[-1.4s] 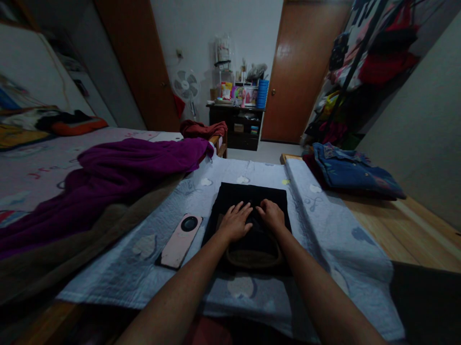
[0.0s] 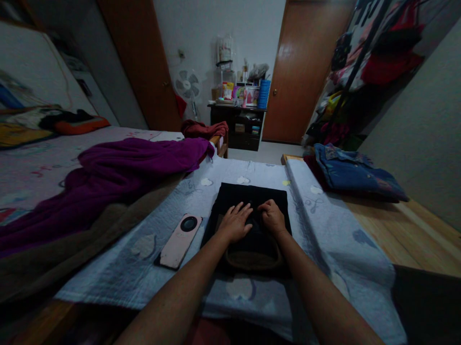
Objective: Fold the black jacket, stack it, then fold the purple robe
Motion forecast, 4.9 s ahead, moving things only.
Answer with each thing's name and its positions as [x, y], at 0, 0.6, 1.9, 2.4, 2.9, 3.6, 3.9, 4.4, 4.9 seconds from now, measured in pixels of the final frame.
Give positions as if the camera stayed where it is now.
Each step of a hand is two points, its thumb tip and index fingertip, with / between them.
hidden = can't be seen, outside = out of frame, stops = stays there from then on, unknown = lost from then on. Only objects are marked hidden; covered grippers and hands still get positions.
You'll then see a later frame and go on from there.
left hand: [251, 226]/[254, 211] [251, 226]/[255, 210] [219, 203]/[217, 197] [229, 210]/[226, 208] [228, 216]/[229, 205] [234, 209]/[235, 195] [241, 195]/[245, 183] [239, 195]/[242, 186] [216, 221]/[210, 207]
right hand: [265, 211]/[258, 211] [257, 209]/[262, 197] [283, 208]/[289, 203] [280, 213]/[278, 215] [281, 212]/[280, 206] [289, 221]/[292, 208] [293, 232]/[305, 220] [284, 253]/[285, 236] [293, 201]/[293, 196]

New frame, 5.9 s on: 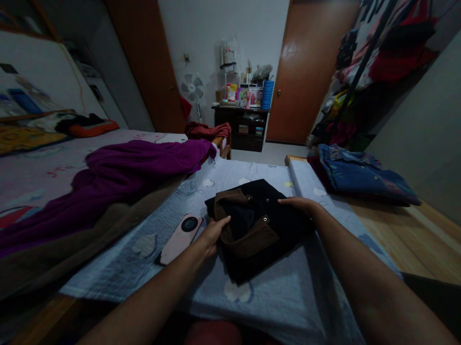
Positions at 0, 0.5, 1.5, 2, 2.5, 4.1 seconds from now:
black jacket with brown collar: [259, 226] [254, 218] [249, 225] [248, 226] [249, 227] [302, 199]
left hand: [232, 217]/[230, 212] [224, 206]/[221, 196] [247, 199]/[250, 191] [255, 236]/[255, 217] [223, 238]/[205, 222] [280, 193]/[268, 176]
right hand: [278, 202]/[280, 211] [284, 209]/[283, 209] [277, 229]/[276, 224] [255, 232]/[254, 217] [273, 200]/[277, 195] [332, 184]/[330, 172]

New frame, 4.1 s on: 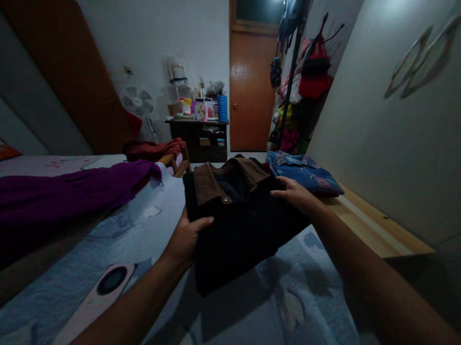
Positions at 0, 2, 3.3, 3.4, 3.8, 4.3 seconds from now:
black jacket with brown collar: [242, 217] [304, 174] [304, 168] stops
left hand: [214, 217]/[204, 198] [301, 173]/[301, 170] [295, 225]/[292, 211] [296, 226]/[293, 211] unknown

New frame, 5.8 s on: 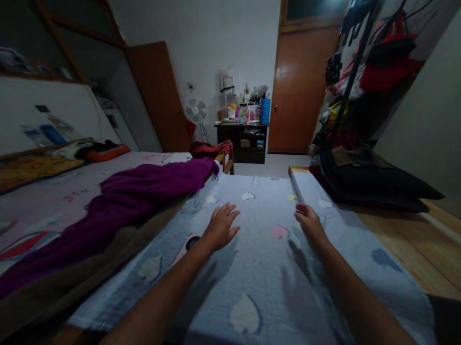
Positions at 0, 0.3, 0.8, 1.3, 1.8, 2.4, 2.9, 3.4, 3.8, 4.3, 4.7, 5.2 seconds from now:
purple robe: [131, 201] [131, 201] [129, 203] [142, 212] [173, 232] [186, 232] [227, 227] [250, 240] [251, 242] [259, 250] [257, 250] [255, 252]
left hand: [236, 228]/[240, 213] [165, 204]/[155, 184] [141, 194]/[140, 176] [203, 201]/[209, 185] [214, 245]/[215, 224] [176, 240]/[178, 214] [243, 258]/[253, 231] [226, 242]/[233, 213] [244, 236]/[252, 211] [251, 226]/[265, 209] [269, 256]/[280, 249] [270, 268]/[279, 255]
right hand: [295, 213]/[297, 207] [273, 237]/[271, 230] [273, 240]/[270, 233] [272, 241]/[269, 234] [272, 242]/[269, 236] [228, 244]/[237, 225] [259, 236]/[256, 223] [285, 249]/[294, 225] [281, 269]/[287, 231] [296, 249]/[297, 223] [294, 238]/[294, 247] [273, 213]/[268, 212]

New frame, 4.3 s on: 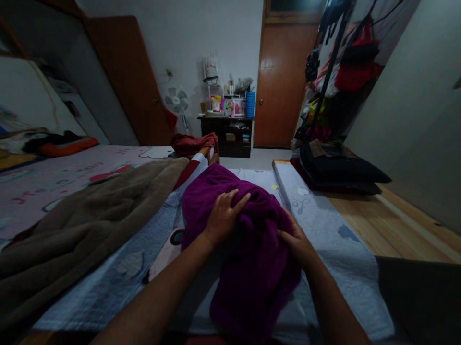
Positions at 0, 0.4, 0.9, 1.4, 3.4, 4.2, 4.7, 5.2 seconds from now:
purple robe: [243, 235] [241, 235] [239, 237] [248, 232] [232, 193] [222, 197] [241, 200] [238, 211]
left hand: [236, 213]/[248, 197] [252, 239]/[262, 232] [253, 250]/[261, 238] [212, 233]/[216, 227] [205, 191]/[216, 192] [216, 207]/[206, 189] [202, 197]/[203, 177] [207, 205]/[203, 187]
right hand: [276, 230]/[277, 208] [274, 220]/[274, 228] [256, 201]/[252, 200] unknown

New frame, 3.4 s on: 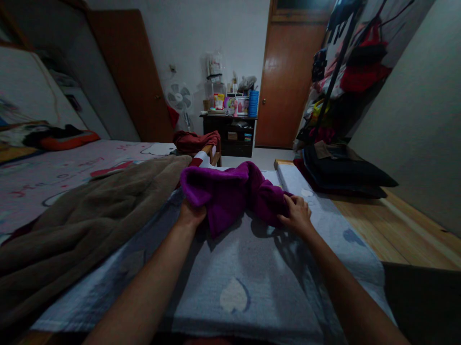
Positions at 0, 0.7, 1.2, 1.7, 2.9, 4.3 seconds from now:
purple robe: [236, 194] [226, 197] [246, 201] [243, 212] [226, 206] [229, 221]
left hand: [209, 191]/[221, 192] [220, 207]/[210, 188] [206, 196]/[209, 176] [212, 204]/[207, 186] [189, 198]/[195, 190] [270, 261]/[274, 230]
right hand: [278, 216]/[282, 194] [256, 200]/[252, 195] unknown

